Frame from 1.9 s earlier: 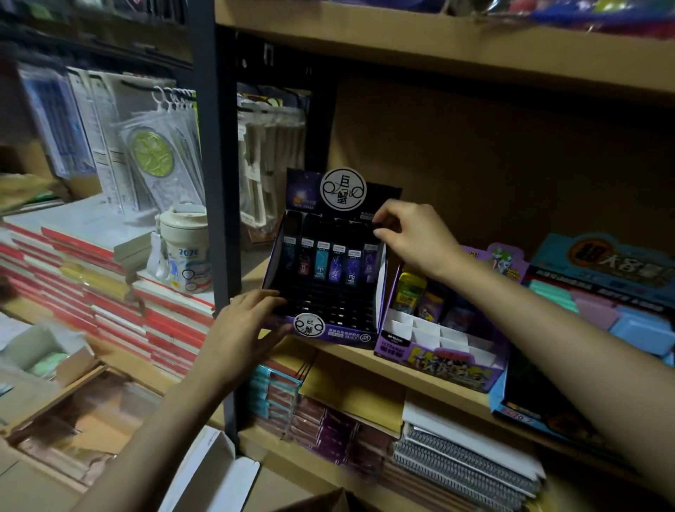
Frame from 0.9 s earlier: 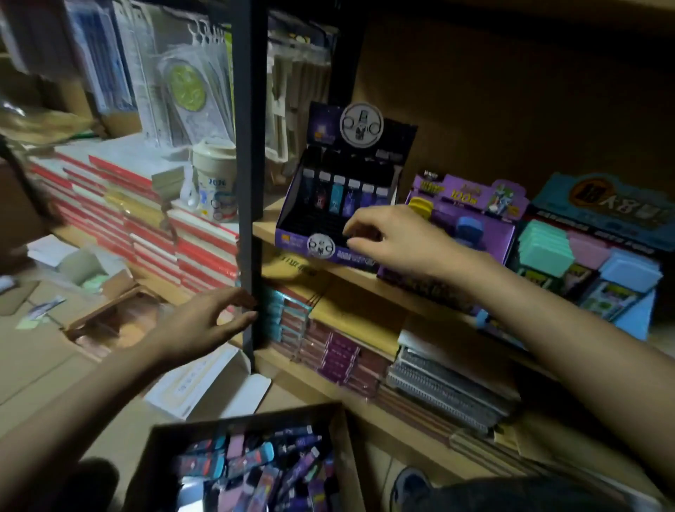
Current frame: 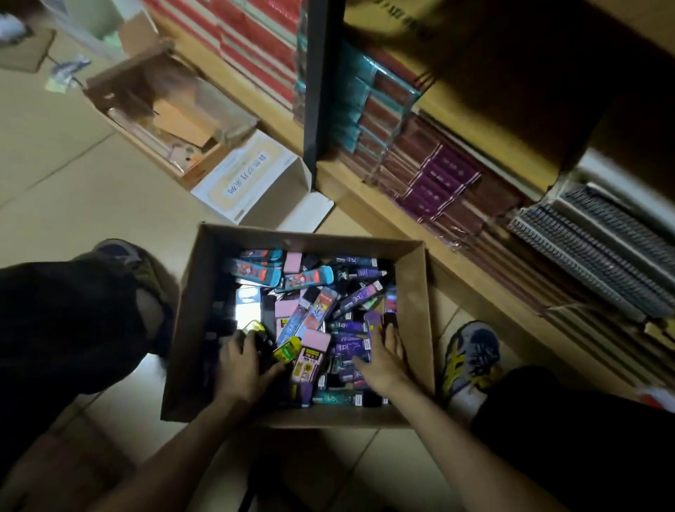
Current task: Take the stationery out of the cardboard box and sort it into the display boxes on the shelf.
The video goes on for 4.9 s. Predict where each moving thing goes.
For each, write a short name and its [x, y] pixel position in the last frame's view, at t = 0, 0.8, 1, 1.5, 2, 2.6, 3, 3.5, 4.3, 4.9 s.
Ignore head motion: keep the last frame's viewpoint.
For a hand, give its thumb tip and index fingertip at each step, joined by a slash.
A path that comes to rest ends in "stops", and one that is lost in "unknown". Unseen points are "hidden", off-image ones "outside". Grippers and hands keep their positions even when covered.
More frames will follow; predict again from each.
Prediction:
wide purple lead case with yellow label: [372, 321] [350, 338] [352, 339] [356, 346] [356, 350] [373, 338] [373, 313] [368, 294] [590, 134] hidden
yellow lead case: [287, 349] [287, 349] [286, 348] [279, 305] [278, 306] [285, 310] [301, 310] [333, 243] outside outside
slim violet lead case: hidden hidden hidden hidden hidden hidden hidden [352, 250] [550, 33] outside
slim dark blue lead case: hidden hidden hidden hidden hidden hidden hidden hidden [479, 131] outside
slim teal lead case: hidden hidden hidden hidden [272, 363] [290, 368] [302, 370] [342, 337] [420, 221] [517, 79]
slim blue lead case: hidden hidden hidden hidden hidden hidden hidden hidden [415, 21] outside
left hand: [281, 362]/[252, 331] [279, 367]/[265, 342] [277, 361]/[264, 347] [282, 317]/[277, 314] [288, 308]/[288, 309] [295, 315]/[302, 318] [309, 312]/[312, 317] [352, 266]/[357, 261] [594, 5]/[519, 16] outside
right hand: [352, 353]/[375, 320] [340, 374]/[358, 327] [338, 370]/[364, 332] [349, 364]/[363, 342] [354, 374]/[358, 349] [360, 354]/[368, 350] [355, 325]/[357, 319] [343, 291]/[338, 274] [599, 96]/[571, 66] unknown

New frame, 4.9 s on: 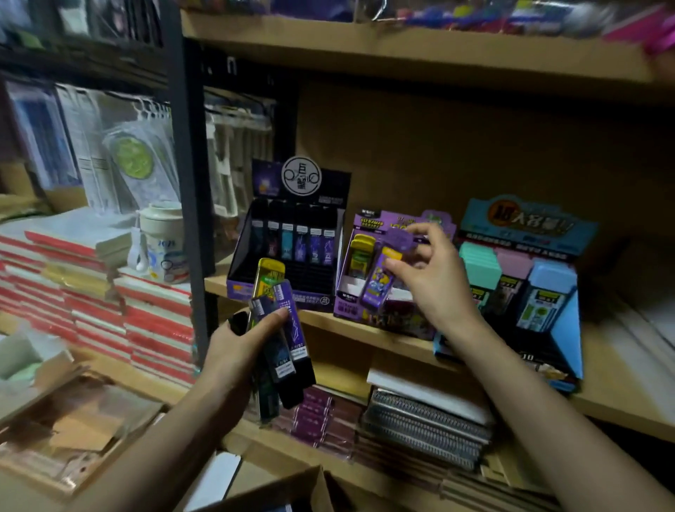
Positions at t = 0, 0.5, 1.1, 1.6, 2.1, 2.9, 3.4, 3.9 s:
wide purple lead case with yellow label: [384, 270] [381, 256] stops
yellow lead case: [268, 281] [274, 274] [266, 273] [251, 270] [354, 307] [163, 251] [114, 271] [121, 272]
slim violet lead case: [293, 327] [301, 324] [295, 323] [307, 322] [396, 309] [259, 229] [260, 230] [257, 238]
slim dark blue lead case: [276, 348] [284, 343] [278, 346] [270, 339] [345, 383] [186, 322] [133, 345] [140, 346]
slim teal lead case: [265, 396] [274, 389] [267, 391] [264, 381] [328, 412] [178, 364] [119, 384] [123, 388]
slim blue lead case: [241, 322] [246, 318] [238, 320] [226, 315] [317, 345] [136, 297] [77, 320] [86, 322]
left hand: [288, 314]/[282, 310] [292, 308]/[287, 303] [284, 309]/[279, 302] [275, 300]/[272, 299] [362, 347]/[357, 336] [186, 279]/[192, 280] [133, 299]/[141, 300] [137, 298]/[147, 300]
right hand: [382, 259]/[398, 234] [380, 253]/[388, 230] [341, 279]/[339, 286] [330, 355]/[320, 355] [422, 280]/[420, 279] [250, 200]/[257, 195] [252, 207]/[262, 194] [248, 210]/[252, 196]

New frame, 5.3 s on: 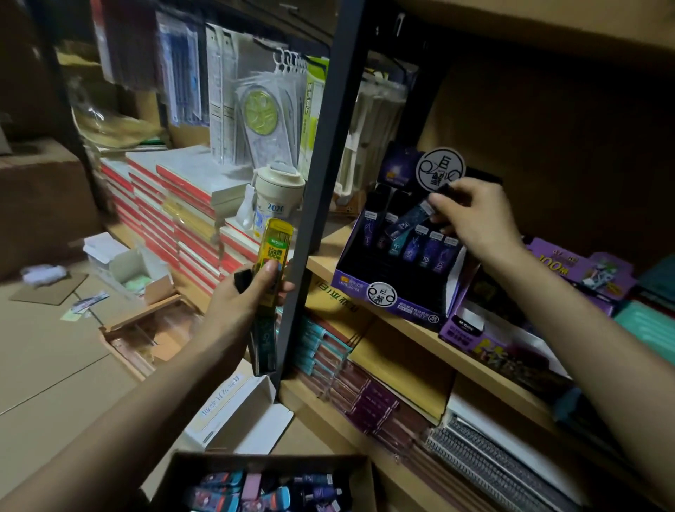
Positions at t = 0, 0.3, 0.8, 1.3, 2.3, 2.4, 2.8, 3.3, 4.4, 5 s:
yellow lead case: [273, 257] [276, 259] [279, 263] [283, 265] [426, 296] [479, 291] [519, 271] [493, 281] [495, 274] [495, 274]
slim dark blue lead case: [413, 217] [386, 232] [388, 227] [385, 234] stops
slim teal lead case: [264, 343] [261, 352] [264, 355] [271, 355] [327, 374] [331, 374] [358, 367] [351, 363] [374, 320] [384, 262]
slim blue lead case: [244, 282] [242, 287] [246, 292] [252, 293] [316, 318] [319, 337] [340, 360] [331, 359] [351, 317] [318, 296]
left hand: [273, 262]/[285, 273] [273, 268]/[283, 277] [274, 271]/[284, 281] [279, 273]/[289, 286] [345, 308]/[358, 323] [349, 305]/[360, 309] [365, 306]/[380, 304] [357, 302]/[371, 301] [363, 307]/[369, 299] [327, 277]/[338, 276]
right hand: [431, 193]/[428, 199] [388, 205]/[388, 202] [389, 195]/[390, 193] [388, 211]/[398, 195] [445, 278]/[465, 264] [495, 275]/[522, 258] [532, 254]/[549, 233] [505, 278]/[505, 263] [391, 307]/[390, 307] [406, 227]/[410, 217]

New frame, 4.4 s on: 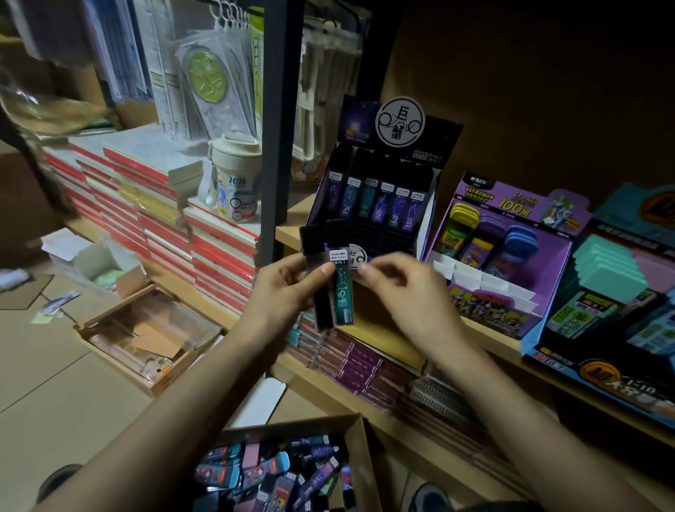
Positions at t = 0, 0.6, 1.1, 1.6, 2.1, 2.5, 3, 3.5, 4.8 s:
slim teal lead case: [342, 280] [345, 220] [360, 195] [362, 202] stops
slim blue lead case: [319, 280] [282, 261] [263, 256] [276, 230] [280, 250] [349, 207] [381, 197] [377, 204] hidden
left hand: [329, 268]/[336, 260] [289, 242]/[302, 240] [250, 218]/[289, 250] [278, 234]/[293, 237] [297, 253]/[290, 240] [324, 237]/[312, 216] [331, 246]/[309, 207] [320, 246]/[311, 213] outside
right hand: [357, 264]/[358, 266] [365, 182]/[368, 171] [377, 165]/[378, 156] [379, 173]/[378, 163] [341, 183]/[341, 190] [366, 177]/[364, 164] [386, 173]/[383, 162] [391, 173]/[391, 160] outside

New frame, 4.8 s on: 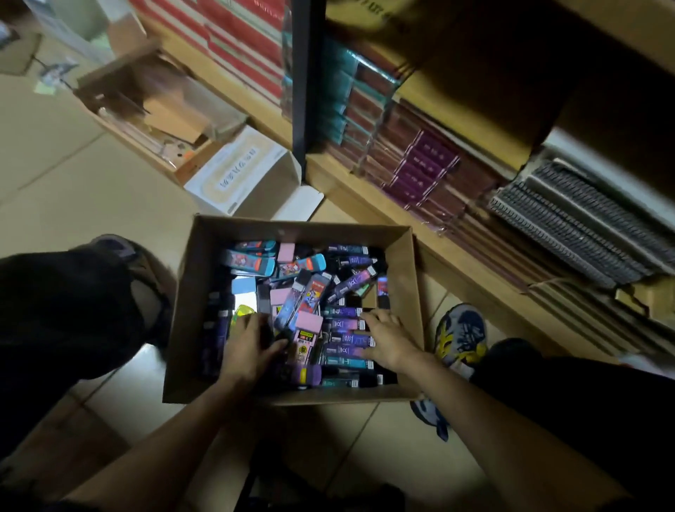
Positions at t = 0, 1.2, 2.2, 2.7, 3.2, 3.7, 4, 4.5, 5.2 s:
slim purple and teal lead case: [350, 340] [345, 342] [350, 249] [368, 224] [567, 42] hidden outside outside outside
slim lavender and pink lead case: hidden hidden hidden [333, 232] outside outside outside outside outside
slim purple and pink lead case: hidden hidden [339, 301] [344, 294] [375, 159] outside outside outside outside
slim dark purple lead case: hidden hidden hidden hidden [335, 50] outside outside outside outside
wide pink lead case: [304, 338] [306, 332] [320, 290] [315, 259] [336, 109] outside outside outside outside
slim maroon lead case: hidden hidden hidden [322, 196] outside outside outside outside outside
left hand: [284, 343]/[270, 321] [317, 319]/[300, 305] [326, 249]/[354, 254] [354, 243]/[362, 237] [412, 41]/[397, 51] outside outside outside outside
right hand: [353, 351]/[360, 311] [341, 366]/[350, 334] [328, 274]/[336, 258] [358, 257]/[349, 234] [586, 55]/[605, 43] unknown

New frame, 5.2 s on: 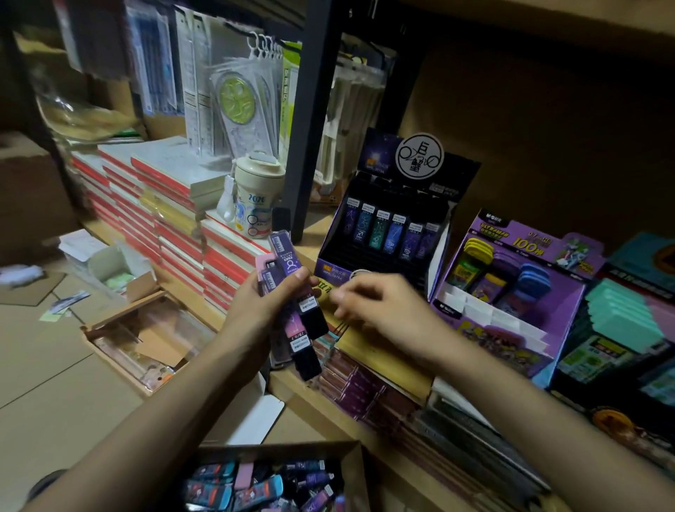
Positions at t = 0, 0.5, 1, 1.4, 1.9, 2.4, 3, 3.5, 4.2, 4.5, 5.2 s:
slim lavender and pink lead case: [288, 260] [370, 250] [430, 241] stops
slim purple and pink lead case: [295, 330] [302, 330] [293, 332] [292, 331] [293, 329] [301, 329] [339, 297] [365, 227] [349, 219] [349, 219] [358, 222]
slim dark purple lead case: [270, 278] [282, 277] [273, 275] [271, 275] [271, 274] [276, 276] [309, 297] [274, 277] [265, 280] [268, 281] [348, 257]
wide pink lead case: [273, 304] [284, 301] [277, 299] [275, 298] [274, 299] [281, 301] [302, 309] [264, 298] [251, 299] [253, 300] [270, 300]
slim maroon lead case: [281, 221] [289, 240] [283, 237] [279, 236] [279, 236] [284, 239] [298, 242] [270, 225] [258, 225] [260, 224] [270, 226]
left hand: [305, 272]/[306, 269] [309, 276]/[309, 271] [302, 278]/[300, 270] [295, 278]/[297, 271] [294, 271]/[296, 267] [301, 271]/[306, 270] [327, 291]/[333, 282] [282, 262]/[286, 262] [266, 264]/[271, 261] [270, 263]/[274, 257] [284, 260]/[289, 260]
right hand: [330, 294]/[328, 305] [414, 244]/[409, 239] [439, 207]/[438, 197] [439, 208]/[437, 197] [439, 215]/[445, 203] [348, 298]/[340, 303] [344, 325]/[343, 323] [388, 211]/[392, 208] [352, 201]/[361, 178] [358, 197]/[361, 174] [393, 257]/[392, 243]

